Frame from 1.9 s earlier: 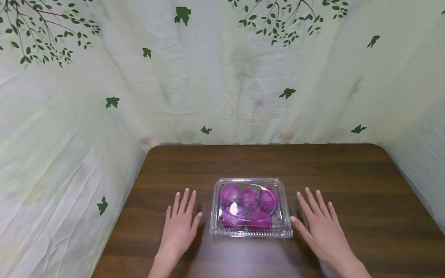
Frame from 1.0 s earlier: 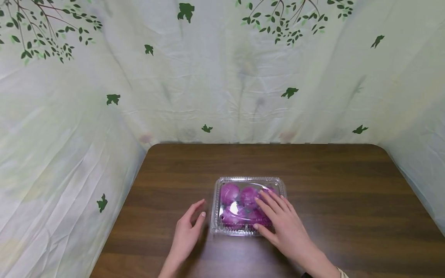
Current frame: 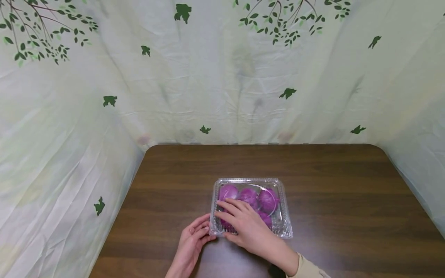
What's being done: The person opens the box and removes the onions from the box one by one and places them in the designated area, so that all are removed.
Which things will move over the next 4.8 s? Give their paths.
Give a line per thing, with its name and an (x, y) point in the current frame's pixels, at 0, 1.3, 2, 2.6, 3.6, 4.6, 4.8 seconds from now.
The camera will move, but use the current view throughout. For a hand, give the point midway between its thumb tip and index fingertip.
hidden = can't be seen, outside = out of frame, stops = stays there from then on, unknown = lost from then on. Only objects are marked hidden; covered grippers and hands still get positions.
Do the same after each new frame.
right hand: (212, 225) (204, 233) (204, 231) (205, 226) (245, 218) (268, 215) (270, 210)

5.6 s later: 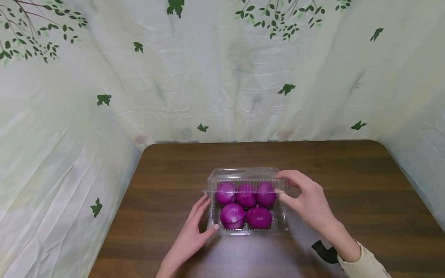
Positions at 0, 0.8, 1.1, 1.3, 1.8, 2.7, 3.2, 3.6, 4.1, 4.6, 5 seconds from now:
clear plastic clamshell box: (247, 201) (247, 193) stops
right hand: (270, 185) (276, 153) (273, 148) (270, 152) (269, 161) (277, 173) (267, 190) (259, 196) stops

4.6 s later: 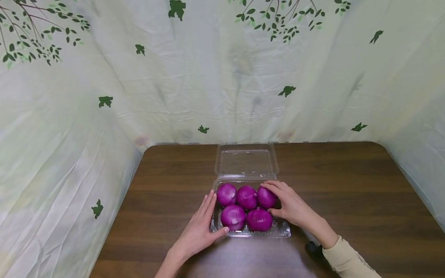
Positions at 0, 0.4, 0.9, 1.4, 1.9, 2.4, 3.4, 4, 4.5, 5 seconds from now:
purple onion: (267, 197) (268, 195) (276, 189) (286, 189) (298, 190) (305, 189) stops
right hand: (258, 198) (259, 197) (267, 190) (276, 190) (287, 189) (296, 188) (298, 186) (295, 192) (279, 201) (263, 209)

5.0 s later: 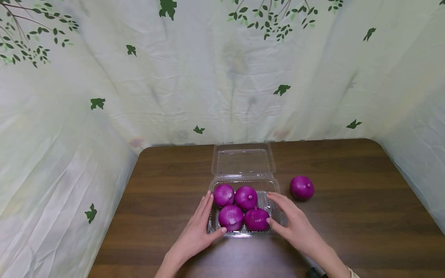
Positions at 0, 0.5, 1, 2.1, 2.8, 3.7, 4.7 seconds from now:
purple onion: (257, 220) (257, 220) (256, 220) (260, 210) (280, 199) (315, 186) (328, 187)
right hand: (259, 208) (250, 211) (246, 218) (256, 210) (275, 200) (309, 187) (322, 185)

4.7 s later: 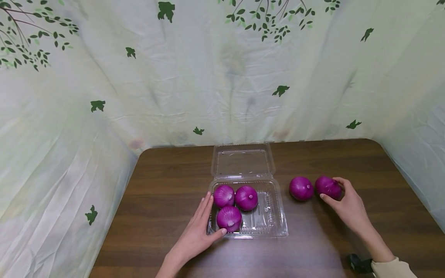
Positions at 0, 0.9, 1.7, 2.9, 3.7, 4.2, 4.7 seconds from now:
right hand: (321, 186) (319, 187) (299, 192) (244, 201) (239, 195) stops

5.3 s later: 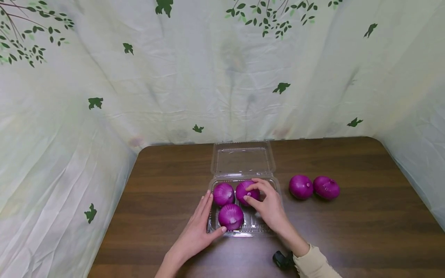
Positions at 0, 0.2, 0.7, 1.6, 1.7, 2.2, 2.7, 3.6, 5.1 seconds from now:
purple onion: (248, 193) (248, 194) (254, 193) (270, 195) (271, 196) (289, 198) (309, 198) (347, 190) (352, 187)
right hand: (239, 194) (239, 196) (245, 195) (264, 191) (266, 191) (286, 194) (308, 194) (346, 186) (353, 182)

